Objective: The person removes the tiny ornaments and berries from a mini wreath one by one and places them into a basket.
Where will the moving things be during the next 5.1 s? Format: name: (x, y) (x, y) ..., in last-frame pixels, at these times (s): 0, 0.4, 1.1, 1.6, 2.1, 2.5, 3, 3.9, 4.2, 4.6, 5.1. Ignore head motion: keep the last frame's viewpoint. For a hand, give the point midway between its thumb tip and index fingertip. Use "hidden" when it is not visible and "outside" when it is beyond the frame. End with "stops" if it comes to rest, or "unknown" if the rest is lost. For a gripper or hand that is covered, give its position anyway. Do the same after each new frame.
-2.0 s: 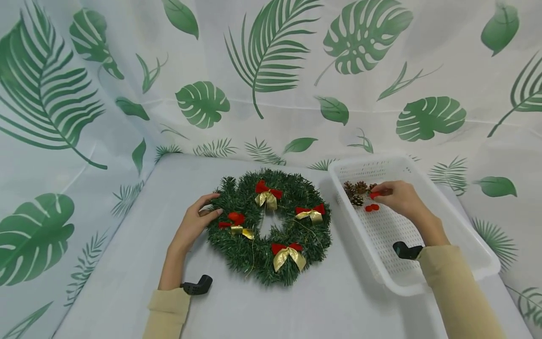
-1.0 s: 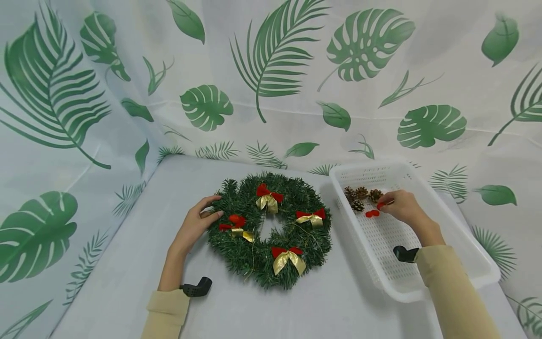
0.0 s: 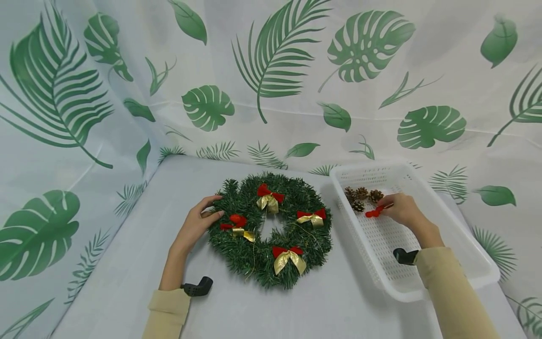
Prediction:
right hand: (387, 209) (388, 208) (387, 203) (377, 198) (363, 196) (350, 197) (325, 199) (286, 208) (277, 210) (265, 214) (252, 217)

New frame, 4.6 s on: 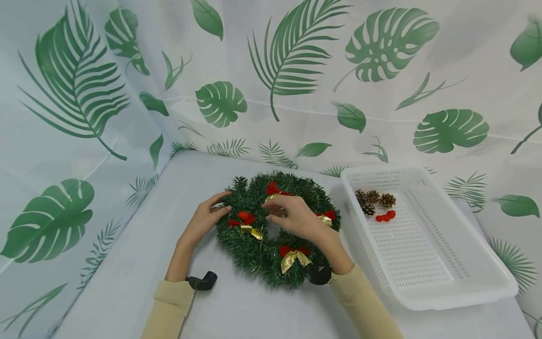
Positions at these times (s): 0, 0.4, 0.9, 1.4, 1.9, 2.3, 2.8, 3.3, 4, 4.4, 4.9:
small red ornament: (246, 216) (246, 216) (246, 216) (243, 214) (243, 214) (244, 212) (246, 210) (248, 208) (255, 204) (263, 203) (274, 202)
right hand: (274, 213) (260, 215) (253, 214) (251, 215) (249, 216) (249, 215) (252, 212) (254, 209) (262, 205) (270, 204) (280, 204)

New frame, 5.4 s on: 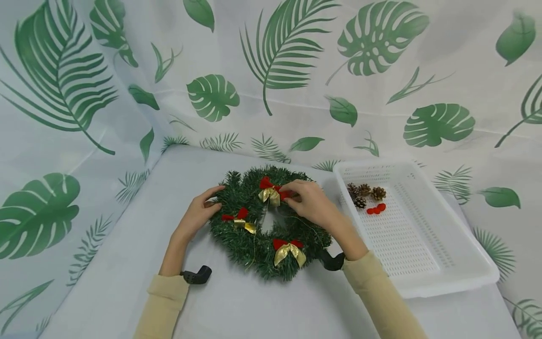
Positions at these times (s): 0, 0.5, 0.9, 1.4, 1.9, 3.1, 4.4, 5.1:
small red ornament: (286, 194) (306, 190) (322, 190) (339, 189) (355, 190) (375, 197) (370, 201) (368, 204)
right hand: (291, 196) (313, 191) (329, 190) (347, 190) (362, 192) (381, 197) (376, 201) (374, 203)

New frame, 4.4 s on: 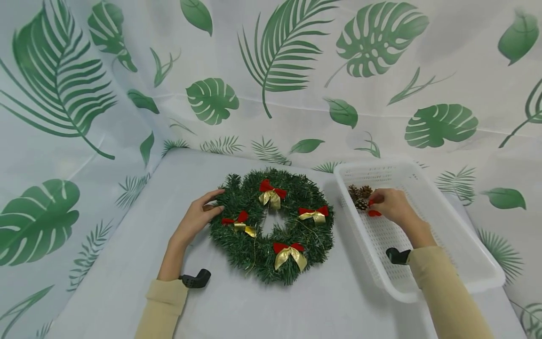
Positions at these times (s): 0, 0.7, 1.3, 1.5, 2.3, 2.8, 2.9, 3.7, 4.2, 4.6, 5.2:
right hand: (377, 203) (376, 205) (379, 201) (376, 196) (358, 181) (340, 178) (336, 178) (309, 177) (295, 178) (282, 178) (276, 181)

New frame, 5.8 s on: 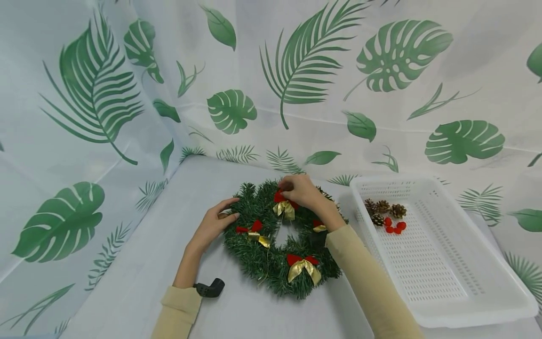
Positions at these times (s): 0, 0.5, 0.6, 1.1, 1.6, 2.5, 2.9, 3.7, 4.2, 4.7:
small red ornament: hidden (286, 186) (286, 186) (293, 183) (300, 185) (313, 186) (321, 189) (346, 190) (364, 193) (383, 199)
right hand: (289, 190) (289, 188) (291, 187) (297, 187) (306, 187) (320, 189) (327, 191) (351, 193) (369, 195) (388, 200)

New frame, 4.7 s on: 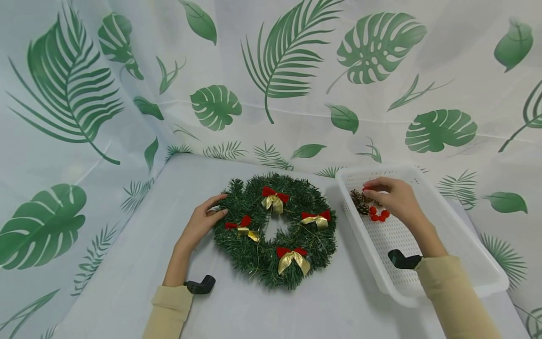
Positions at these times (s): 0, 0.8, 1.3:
small red ornament: (367, 189) (379, 204) (378, 211)
right hand: (372, 190) (386, 204) (386, 211)

